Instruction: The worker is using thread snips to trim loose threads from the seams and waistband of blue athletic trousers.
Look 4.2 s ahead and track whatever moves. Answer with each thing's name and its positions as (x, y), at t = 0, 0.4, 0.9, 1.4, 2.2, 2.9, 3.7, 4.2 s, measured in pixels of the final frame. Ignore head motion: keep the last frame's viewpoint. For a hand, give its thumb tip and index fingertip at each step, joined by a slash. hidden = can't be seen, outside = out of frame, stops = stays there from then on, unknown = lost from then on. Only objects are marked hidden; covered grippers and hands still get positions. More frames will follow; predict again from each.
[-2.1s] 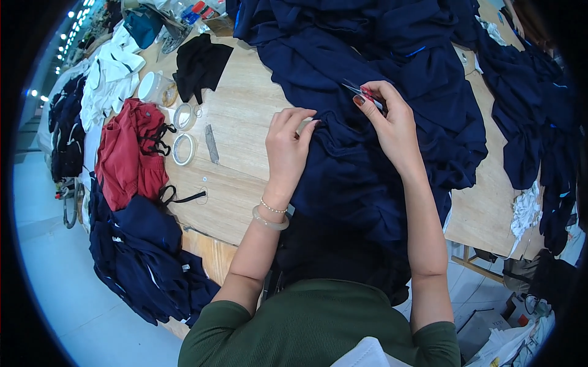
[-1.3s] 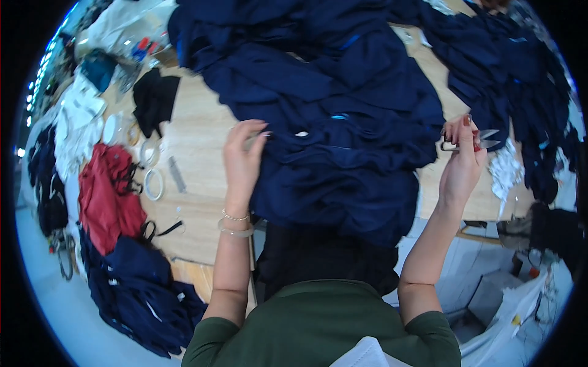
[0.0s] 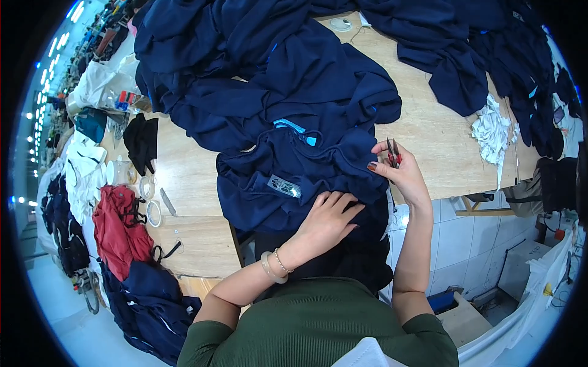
red-handled thread snips: (393, 155) (397, 158) (401, 134) (384, 137) (357, 139) (417, 117) (364, 166) (369, 168)
navy athletic trousers: (301, 179) (303, 183) (307, 188) (306, 189) (306, 190) (302, 187) (301, 193) (301, 196)
left hand: (352, 226)/(363, 206) (331, 164)/(329, 153) (316, 148)/(320, 148) (334, 149)/(333, 145) (328, 147)/(329, 147) (205, 187)/(211, 188) (253, 180)/(254, 167) (303, 162)/(302, 152)
right hand: (368, 166)/(374, 153) (371, 171)/(378, 159) (395, 138)/(397, 131) (377, 146)/(379, 131) (356, 145)/(361, 135) (409, 117)/(408, 111) (369, 161)/(357, 147) (366, 167)/(356, 152)

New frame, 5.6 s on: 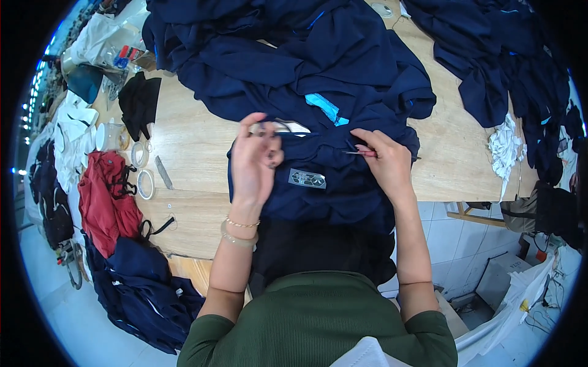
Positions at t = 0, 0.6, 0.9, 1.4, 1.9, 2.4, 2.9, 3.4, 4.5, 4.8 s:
red-handled thread snips: (365, 151) (402, 145) (457, 150) (407, 129) (361, 139) (354, 137) (369, 137) (365, 141) (356, 142) (358, 142)
left hand: (260, 137)/(261, 115) (335, 138)/(338, 125) (330, 157)/(330, 141) (331, 133)/(328, 132) (329, 128)/(325, 129) (331, 127)/(327, 129) (329, 139)/(332, 138) (328, 129)/(326, 130) (335, 138)/(332, 136) (334, 138)/(330, 137)
right hand: (361, 146)/(357, 137) (384, 132)/(385, 132) (437, 127)/(435, 125) (408, 131)/(399, 132) (362, 143)/(371, 138) (354, 141)/(364, 137) (371, 140)/(379, 137) (366, 144)/(375, 140) (356, 144)/(365, 142) (356, 143)/(366, 142)

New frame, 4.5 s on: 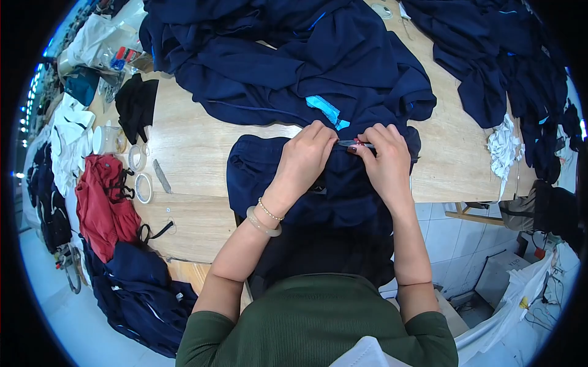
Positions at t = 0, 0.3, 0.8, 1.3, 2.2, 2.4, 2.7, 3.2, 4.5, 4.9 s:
red-handled thread snips: (356, 144) (357, 144) (359, 140) (450, 146) (420, 137) (426, 135) (460, 110) (455, 113) (431, 129) (423, 132)
navy athletic trousers: (322, 183) (321, 183) (320, 182) (323, 180) (325, 176) (325, 175) (327, 151) stops
left hand: (335, 141)/(331, 139) (334, 140)/(330, 140) (324, 133)/(322, 131) (247, 170)/(255, 154) (255, 164)/(254, 157) (251, 168)/(250, 163) (216, 116)/(219, 108) (218, 117)/(224, 109) (345, 120)/(352, 103) (360, 109)/(363, 100)
right hand: (356, 146)/(365, 144) (356, 146)/(366, 145) (358, 143)/(369, 140) (438, 136)/(432, 141) (407, 135)/(408, 141) (407, 144)/(408, 145) (453, 109)/(445, 102) (451, 109)/(441, 98) (425, 126)/(416, 119) (417, 131)/(401, 110)

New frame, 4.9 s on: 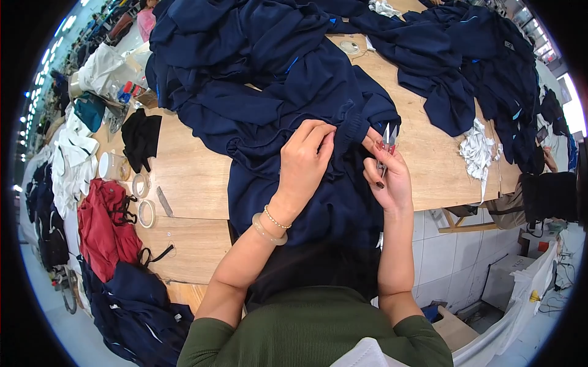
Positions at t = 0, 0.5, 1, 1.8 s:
red-handled thread snips: (386, 147) (385, 160) (356, 166) (438, 155)
left hand: (328, 135)/(330, 127) (336, 139)/(335, 136) (344, 147)/(339, 145) (171, 165)/(161, 156)
right hand: (380, 147)/(365, 132) (395, 149)/(376, 150) (360, 156)/(366, 161) (430, 143)/(422, 141)

